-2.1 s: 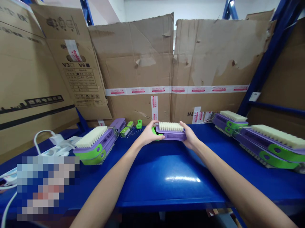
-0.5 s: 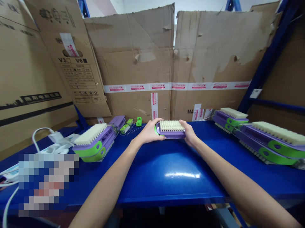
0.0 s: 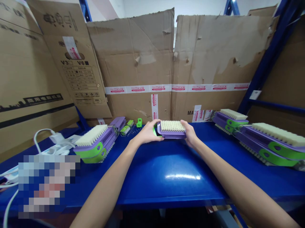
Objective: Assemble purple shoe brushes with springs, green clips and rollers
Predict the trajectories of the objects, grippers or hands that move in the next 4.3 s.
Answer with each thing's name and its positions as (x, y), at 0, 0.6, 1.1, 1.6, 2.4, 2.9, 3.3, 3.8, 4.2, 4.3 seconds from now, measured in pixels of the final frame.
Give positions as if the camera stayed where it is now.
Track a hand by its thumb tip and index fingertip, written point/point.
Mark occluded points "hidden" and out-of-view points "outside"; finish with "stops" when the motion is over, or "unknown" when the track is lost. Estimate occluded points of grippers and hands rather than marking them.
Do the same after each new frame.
purple shoe brush with white bristles: (172, 129) (171, 130) (171, 131) (171, 132) (169, 135) (163, 132) (160, 133) (164, 133) (164, 130) (164, 130)
left hand: (163, 140)/(162, 121) (164, 141)/(164, 123) (163, 140)/(162, 122) (163, 143)/(163, 125) (166, 145)/(164, 125) (155, 135)/(152, 123) (156, 129)/(153, 129) (163, 145)/(164, 128) (161, 142)/(163, 127) (160, 142)/(161, 126)
right hand: (180, 121)/(178, 123) (178, 122)/(175, 124) (179, 122)/(176, 125) (178, 123)/(175, 125) (175, 124)/(171, 128) (176, 124)/(174, 132) (169, 130)/(170, 134) (166, 137)/(169, 134) (165, 141)/(168, 132) (166, 139)/(169, 131)

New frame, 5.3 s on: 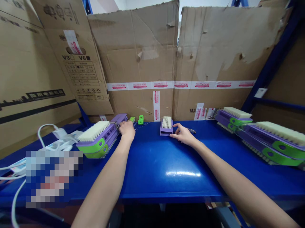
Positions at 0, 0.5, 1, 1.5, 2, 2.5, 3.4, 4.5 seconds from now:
right hand: (170, 135)/(172, 128) (170, 135)/(172, 128) (170, 135)/(172, 128) (170, 135)/(172, 128) (170, 135)/(172, 128) (170, 134)/(172, 128) (170, 134)/(172, 128) (174, 129)/(175, 123)

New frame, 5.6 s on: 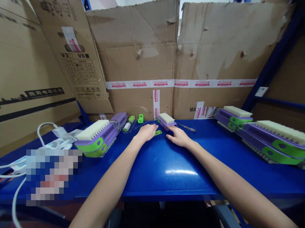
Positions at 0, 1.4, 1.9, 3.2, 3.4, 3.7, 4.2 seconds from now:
flat green plastic clip: (158, 132) hidden (158, 133) (165, 131) (165, 131) (165, 131) (162, 133)
metal coil spring: hidden (178, 125) (180, 121) (182, 125) (182, 125) (181, 126) (151, 156)
left hand: (157, 127)/(155, 130) (166, 130)/(167, 125) (158, 133)/(155, 131) (169, 132)/(167, 125) (168, 133)/(167, 125) (167, 132)/(167, 125) (163, 132)/(165, 127)
right hand: (167, 135)/(165, 126) (166, 127)/(165, 124) (172, 122)/(170, 125) (168, 130)/(173, 127) (169, 130)/(173, 127) (168, 131)/(170, 126) (164, 133)/(163, 128)

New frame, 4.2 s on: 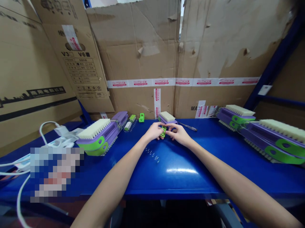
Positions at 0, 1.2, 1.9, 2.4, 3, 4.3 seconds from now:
flat green plastic clip: (163, 132) (157, 128) (166, 126) (163, 131) (164, 133) (165, 136)
metal coil spring: (152, 155) (165, 135) (176, 118) (179, 121) (180, 123) (183, 124)
left hand: (164, 131)/(166, 126) (157, 124)/(153, 121) (165, 126)/(165, 122) (165, 129)/(166, 127) (169, 129)/(168, 130) (170, 132)/(169, 134)
right hand: (165, 132)/(164, 127) (167, 140)/(169, 139) (168, 126)/(169, 126) (170, 127)/(170, 124) (170, 128)/(173, 127) (168, 132)/(166, 129)

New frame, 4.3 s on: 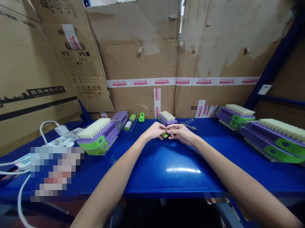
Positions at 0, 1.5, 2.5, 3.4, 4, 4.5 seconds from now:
flat green plastic clip: (165, 135) (164, 130) (167, 129) (165, 127) (167, 129) (167, 130)
metal coil spring: (183, 124) (179, 130) (179, 129) (179, 119) stops
left hand: (170, 132)/(169, 134) (165, 130)/(167, 121) (168, 128)/(168, 124) (166, 128)/(166, 121) (166, 129)/(169, 122) (167, 126)/(169, 124)
right hand: (168, 132)/(166, 128) (167, 131)/(165, 128) (168, 131)/(168, 126) (168, 124)/(170, 123) (169, 124)/(172, 123) (170, 124)/(172, 122)

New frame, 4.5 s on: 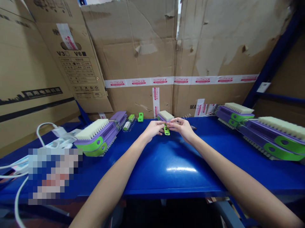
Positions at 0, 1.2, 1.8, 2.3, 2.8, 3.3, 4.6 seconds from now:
right hand: (169, 124)/(171, 122) (167, 129)/(169, 123) (168, 128)/(170, 123) (168, 129)/(169, 123) (168, 130)/(168, 124) (168, 128)/(169, 121) (167, 127)/(172, 121)

